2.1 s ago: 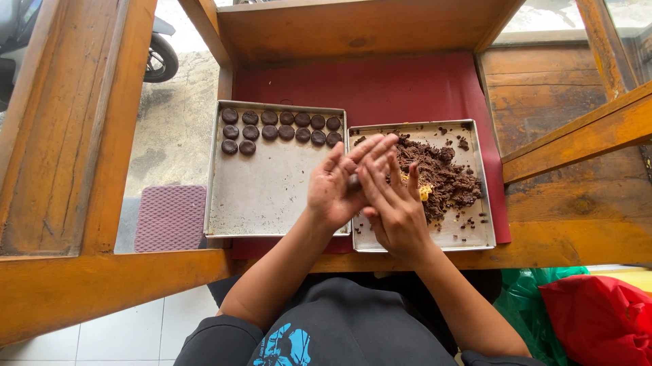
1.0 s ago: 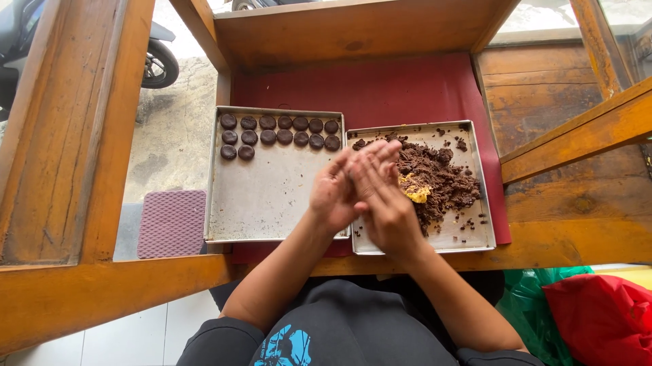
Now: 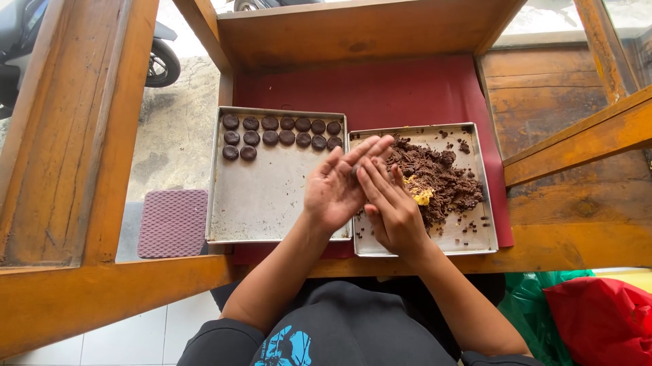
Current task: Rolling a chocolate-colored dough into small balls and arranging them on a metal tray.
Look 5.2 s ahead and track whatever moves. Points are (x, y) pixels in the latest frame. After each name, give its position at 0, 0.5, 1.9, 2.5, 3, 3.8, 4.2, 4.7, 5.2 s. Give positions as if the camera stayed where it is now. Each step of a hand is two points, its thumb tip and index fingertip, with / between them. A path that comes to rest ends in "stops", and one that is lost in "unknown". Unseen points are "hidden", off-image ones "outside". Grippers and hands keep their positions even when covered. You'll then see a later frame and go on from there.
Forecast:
smooth chocolate dough ball: (356, 171) hidden (339, 184) (352, 164) (363, 147) (351, 148) (345, 148) stops
left hand: (337, 148)/(378, 138) (338, 146)/(382, 136) (345, 124)/(398, 109) (349, 122)/(409, 110) (349, 115)/(402, 102) (349, 109)/(400, 94) (337, 103)/(390, 83) (340, 98)/(391, 82) (338, 96)/(394, 79)
right hand: (360, 214)/(350, 176) (339, 240)/(331, 201) (345, 243)/(330, 195) (358, 228)/(335, 172) (379, 195)/(363, 144) (364, 193)/(347, 139) (365, 202)/(346, 141) stops

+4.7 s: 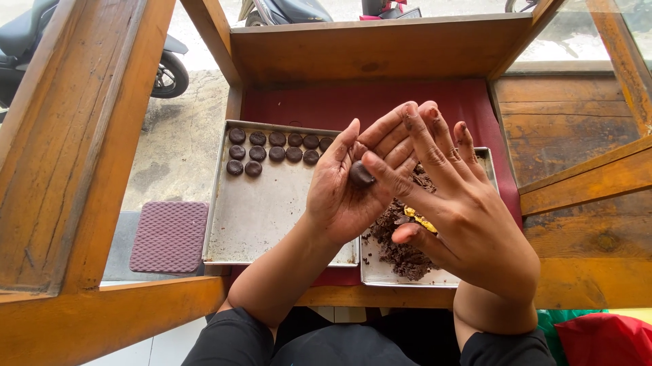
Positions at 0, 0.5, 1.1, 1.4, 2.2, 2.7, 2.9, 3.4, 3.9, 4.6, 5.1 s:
smooth chocolate dough ball: (362, 173) (364, 177) (368, 180) (376, 199) (349, 191) (351, 198) (350, 196) (361, 206) (351, 200) (347, 203) (347, 196)
left hand: (360, 119)/(413, 104) (359, 116)/(417, 102) (355, 118)/(419, 106) (360, 125)/(422, 110) (351, 118)/(414, 96) (345, 120)/(420, 100) (340, 119)/(416, 97) (360, 127)/(433, 115) (323, 126)/(398, 87) (309, 133)/(378, 83) (321, 126)/(386, 83)
right hand: (391, 239)/(367, 162) (390, 233)/(368, 162) (395, 216)/(385, 151) (383, 193)/(375, 188) (370, 255)/(339, 178) (380, 253)/(351, 173) (384, 248)/(363, 163) (367, 218)/(359, 169) (381, 207)/(379, 197) (369, 207)/(365, 204) (362, 274)/(337, 194)

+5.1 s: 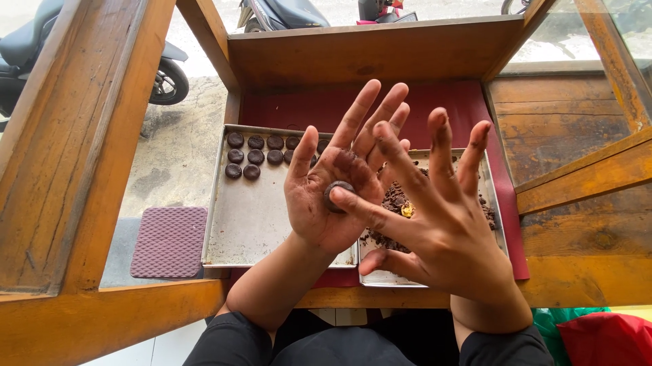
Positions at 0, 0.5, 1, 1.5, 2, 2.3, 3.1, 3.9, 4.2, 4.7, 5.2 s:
smooth chocolate dough ball: (339, 196) (333, 197) (332, 198) (334, 197) (332, 199) (343, 209) (325, 190) (330, 191) (334, 192) (333, 199) (336, 202)
left hand: (312, 128)/(376, 85) (307, 125)/(374, 84) (310, 127)/(372, 83) (324, 123)/(394, 88) (333, 121)/(406, 92) (339, 119)/(411, 96) (326, 123)/(390, 88) (322, 123)/(389, 86) (321, 122)/(391, 87) (319, 136)/(381, 90) (316, 142)/(374, 90)
right hand: (355, 273)/(330, 195) (352, 262)/(330, 187) (345, 272)/(321, 197) (356, 269)/(330, 188) (367, 215)/(348, 164) (361, 200)/(358, 197) (358, 251)/(334, 178) (350, 250)/(329, 179) (349, 255)/(325, 187) (345, 208)/(342, 173) (347, 212)/(349, 167)

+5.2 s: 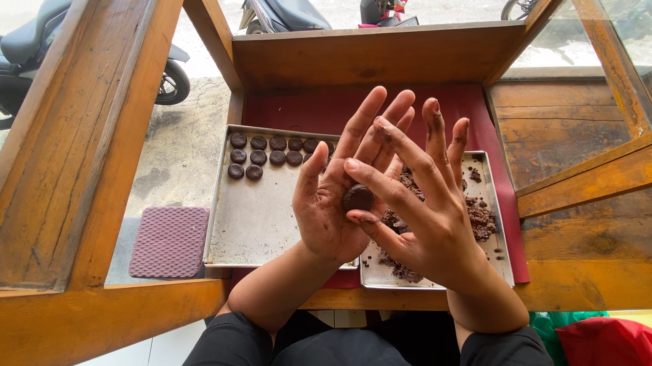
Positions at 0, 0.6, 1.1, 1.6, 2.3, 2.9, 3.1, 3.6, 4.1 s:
smooth chocolate dough ball: (358, 199) (351, 209) (277, 177) stops
left hand: (322, 143)/(380, 93) (314, 134)/(374, 88) (194, 169)/(215, 88) (208, 189)/(231, 106) (266, 195)/(288, 122) (286, 194)/(308, 122) (284, 193)/(305, 123) (291, 198)/(312, 125) (304, 207)/(330, 132)
right hand: (352, 213)/(355, 168) (359, 208)/(360, 199) (277, 177)/(274, 169) (325, 170)/(322, 155) (399, 178)/(404, 164) (385, 172)/(377, 177) (381, 192)/(368, 196) (404, 214)/(375, 206) (390, 207)/(386, 218)

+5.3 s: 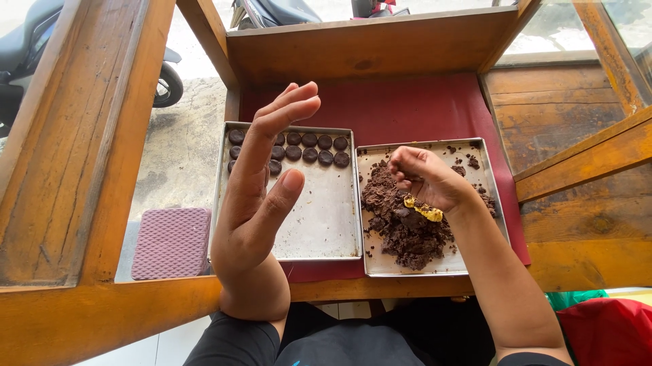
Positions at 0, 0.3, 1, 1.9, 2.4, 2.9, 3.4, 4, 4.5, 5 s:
rough chocolate dough lump: (407, 177) (426, 159) (483, 100) hidden hidden (451, 133) (450, 140) (484, 136) (484, 139) (450, 138)
small chocolate dough chunk: hidden hidden hidden hidden hidden hidden (426, 137) (434, 142) (429, 193) (429, 193)
left hand: (297, 173)/(314, 107) (295, 173)/(311, 108) (314, 140)/(328, 107) (334, 156)/(341, 161) (350, 154)/(348, 156) (424, 133)/(441, 124) (432, 146)/(438, 133) (438, 144)/(450, 131) (445, 149)/(460, 129) (434, 141)/(441, 123)
right hand: (399, 159)/(396, 164) (432, 108)/(441, 153) (503, 57)/(493, 53) (540, 61)/(548, 104) (562, 65)/(555, 88) (442, 150)/(441, 121) (439, 145)/(434, 127) (465, 153)/(473, 123) (467, 152)/(472, 129) (456, 148)/(447, 110)

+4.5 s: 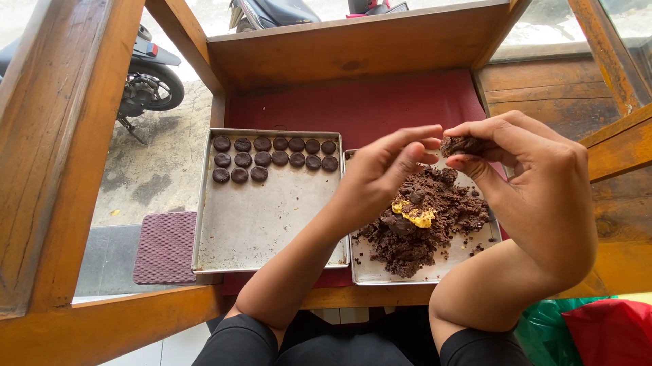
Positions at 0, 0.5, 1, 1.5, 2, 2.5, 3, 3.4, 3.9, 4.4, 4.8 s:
rough chocolate dough lump: (461, 145) (427, 144) (414, 145) (406, 146) (404, 147) (406, 148) (404, 154) (403, 155) (399, 152) (386, 145) (383, 143)
left hand: (424, 155)/(441, 133) (409, 148)/(419, 128) (411, 156)/(417, 138) (404, 154)/(412, 128) (403, 154)/(409, 124) (408, 155)/(412, 137) (407, 162)/(412, 142) (407, 163)/(412, 142) (401, 159)/(406, 139) (383, 156)/(384, 124) (376, 151)/(377, 119)
right hand: (444, 159)/(449, 135) (433, 155)/(421, 115) (415, 149)/(420, 133) (474, 153)/(468, 139) (448, 149)/(464, 146) (444, 162)/(436, 150) (431, 232)/(424, 215) (425, 238)/(424, 219) (434, 234)/(430, 207) (458, 169)/(400, 134) (472, 145)/(413, 129)

